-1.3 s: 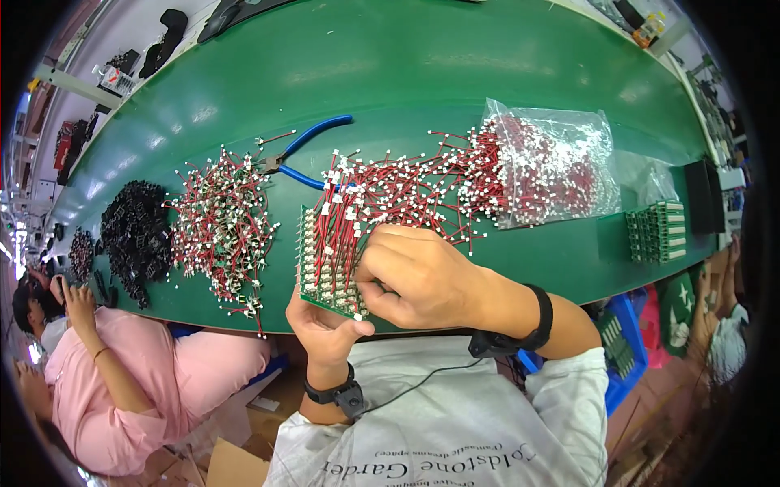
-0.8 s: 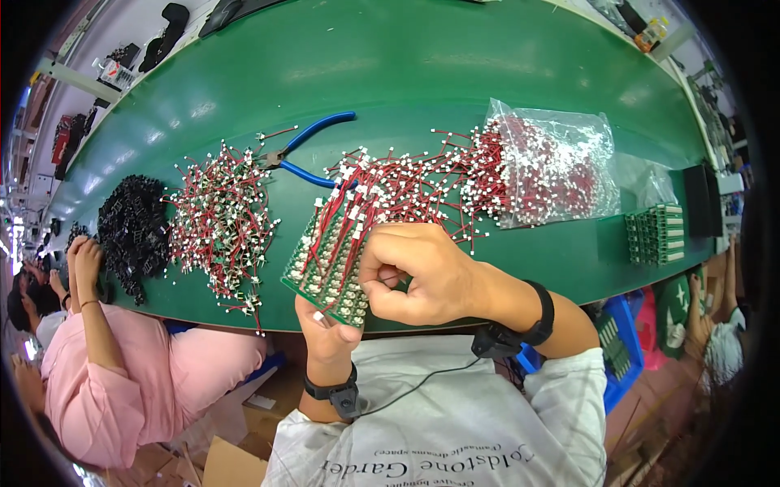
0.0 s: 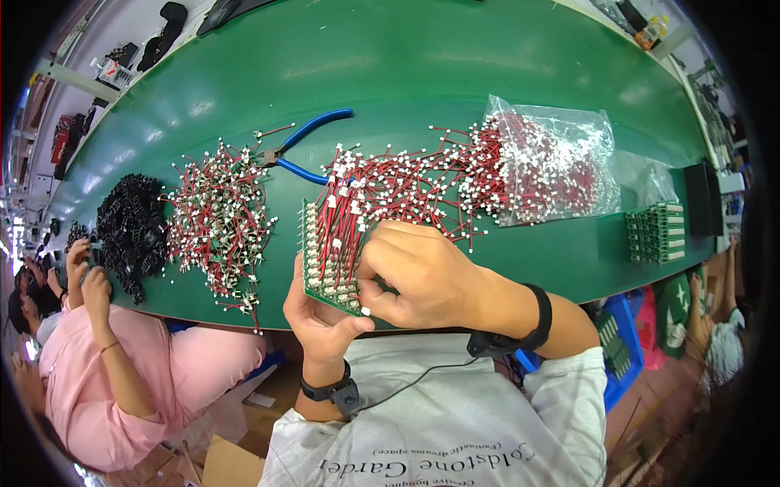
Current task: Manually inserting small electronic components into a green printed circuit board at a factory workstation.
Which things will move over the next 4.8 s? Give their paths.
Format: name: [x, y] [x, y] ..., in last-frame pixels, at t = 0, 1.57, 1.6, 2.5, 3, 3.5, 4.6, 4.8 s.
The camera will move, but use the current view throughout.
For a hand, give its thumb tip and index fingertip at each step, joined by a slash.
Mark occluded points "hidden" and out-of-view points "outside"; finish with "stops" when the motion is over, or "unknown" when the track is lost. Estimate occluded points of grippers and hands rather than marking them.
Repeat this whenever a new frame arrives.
green circuit board with wires: [331, 258] [322, 287] [322, 287] [321, 288] [324, 287] [324, 286] [326, 281] [268, 265]
red wire with white connectors: [361, 298] [328, 343] [328, 342] [341, 341] [341, 341] [342, 341] [351, 331] hidden
left hand: [372, 324]/[331, 254] [338, 345]/[367, 279] [336, 342]/[366, 279] [368, 352]/[345, 256] [367, 354]/[357, 278] [374, 351]/[337, 262] [369, 339]/[317, 256] [305, 317]/[265, 242]
right hand: [370, 279]/[379, 275] [374, 308]/[381, 302] [373, 307]/[381, 302] [365, 298]/[373, 296] [368, 297]/[371, 296] [367, 299]/[374, 295] [356, 294]/[362, 289] [400, 225]/[398, 209]

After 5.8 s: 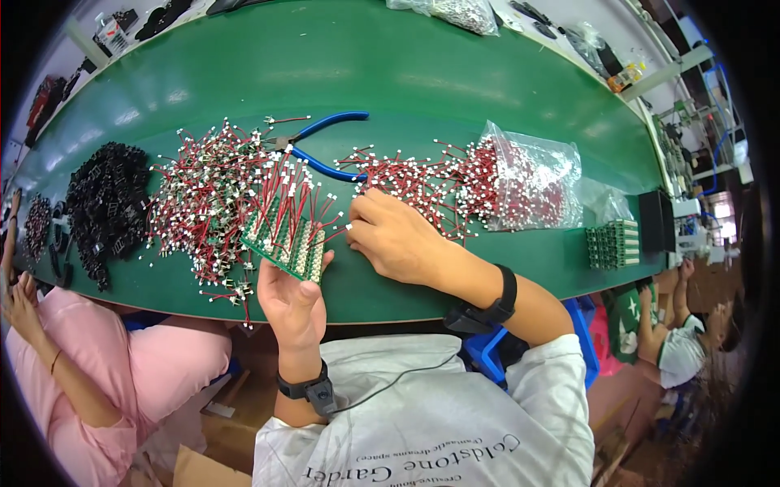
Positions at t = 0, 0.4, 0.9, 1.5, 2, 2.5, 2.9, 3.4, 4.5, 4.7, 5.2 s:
green circuit board with wires: [286, 242] [292, 246] [307, 246] [313, 245] [314, 246] [317, 247] [314, 248] [296, 249] [267, 247] [288, 238] [314, 233]
red wire with white connectors: [350, 234] [335, 251] [337, 258] [341, 264] [343, 267] [343, 273] [336, 272] [335, 276] hidden hidden hidden
red wire with white connectors: hidden hidden hidden hidden hidden hidden hidden hidden [342, 227] [349, 245] [349, 257]
left hand: [309, 286]/[286, 232] [310, 297]/[289, 230] [330, 304]/[301, 250] [340, 302]/[310, 265] [342, 303]/[313, 263] [344, 303]/[317, 267] [342, 307]/[319, 268] [329, 304]/[296, 267] [285, 280]/[267, 249] [308, 278]/[287, 245] [342, 285]/[314, 248]
right hand: [360, 246]/[356, 237] [357, 249]/[352, 237] [347, 262]/[345, 252] [352, 267]/[349, 260] [352, 270]/[353, 263] [354, 270]/[353, 264] [352, 273]/[349, 267] [353, 251]/[355, 241] [351, 231]/[349, 221] [362, 242]/[357, 233] [359, 259]/[358, 251]

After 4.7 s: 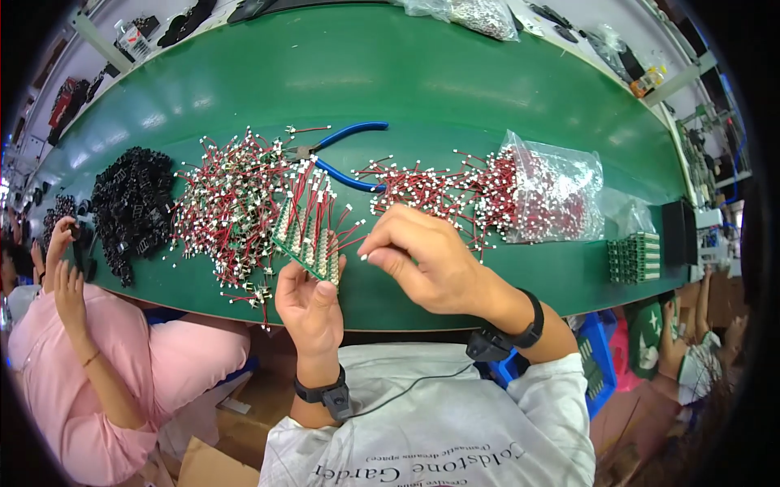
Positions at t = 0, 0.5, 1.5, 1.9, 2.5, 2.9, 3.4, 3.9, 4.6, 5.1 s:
green circuit board with wires: [307, 246] [332, 242] [340, 252] [312, 252] [312, 245] [317, 230] [337, 234] [337, 237] [341, 241] [339, 244]
red wire with white connectors: [364, 256] [364, 267] [370, 276] [362, 266] [357, 257] hidden hidden hidden hidden hidden
red wire with white connectors: hidden hidden hidden hidden [407, 165] [401, 227] [368, 254] [369, 258] [373, 261] [370, 270]
left hand: [325, 285]/[306, 252] [357, 293]/[332, 256] [364, 305]/[341, 271] [337, 300]/[308, 267] [330, 288]/[306, 256] [341, 270]/[319, 243] [363, 287]/[337, 252] [364, 289]/[336, 259] [367, 292]/[337, 260] [365, 295]/[340, 262]
right hand: [377, 253]/[372, 244] [374, 269]/[373, 261] [377, 283]/[378, 273] [397, 225]/[399, 216] [414, 163]/[417, 159] [408, 214]/[405, 210] [379, 269]/[380, 259] [380, 272]/[384, 263] [384, 275]/[385, 266] [378, 279]/[374, 269]

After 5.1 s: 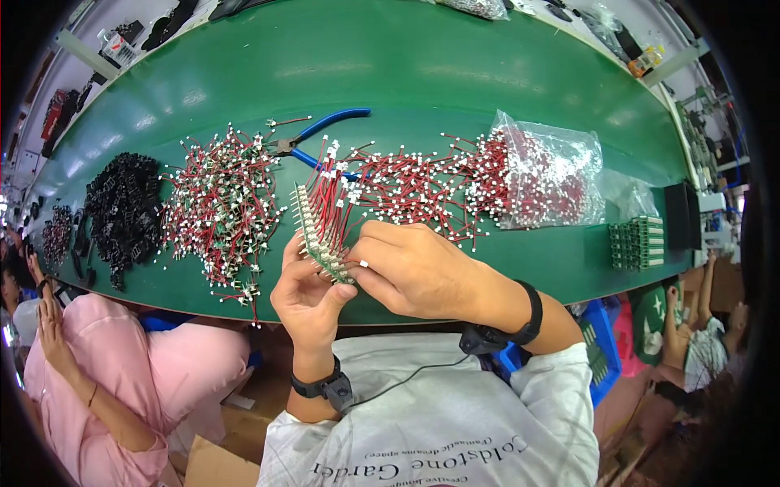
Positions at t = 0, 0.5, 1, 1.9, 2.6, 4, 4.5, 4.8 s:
green circuit board with wires: [322, 239] [276, 249] [286, 250] [318, 222] [337, 217] [339, 223] [352, 227] [343, 230]
red wire with white connectors: hidden hidden [347, 152] [414, 168] [392, 201] [394, 219] [395, 216] [388, 216]
left hand: [351, 290]/[324, 257] [291, 285]/[273, 243] [272, 283]/[284, 224] [338, 246]/[320, 200] [367, 234]/[343, 201] [371, 248]/[343, 210] [382, 251]/[357, 213] [377, 252]/[347, 216]
right hand: [362, 274]/[357, 263] [378, 155]/[377, 147] [369, 147]/[370, 144] [418, 170]/[413, 163] [403, 208]/[402, 201] [399, 228]/[400, 219] [400, 239]/[399, 226] [400, 238]/[396, 226]

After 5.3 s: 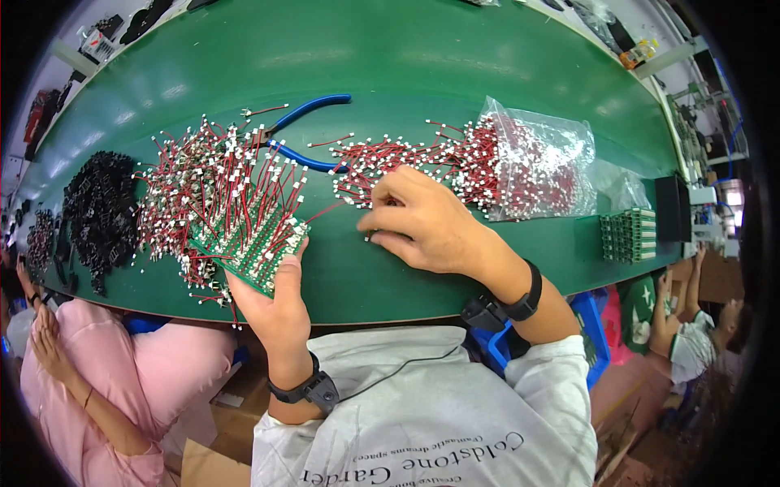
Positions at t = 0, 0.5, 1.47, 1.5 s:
green circuit board with wires: [250, 243] [278, 244] [321, 228] [322, 228]
red wire with white connectors: [368, 233] [350, 215] [368, 222] [368, 222]
left hand: [290, 258]/[246, 222] [316, 255]/[269, 222] [363, 245]/[321, 213] [364, 245]/[324, 212]
right hand: [380, 238]/[373, 228] [378, 209]/[374, 205] [378, 232]/[377, 217] [379, 232]/[378, 218]

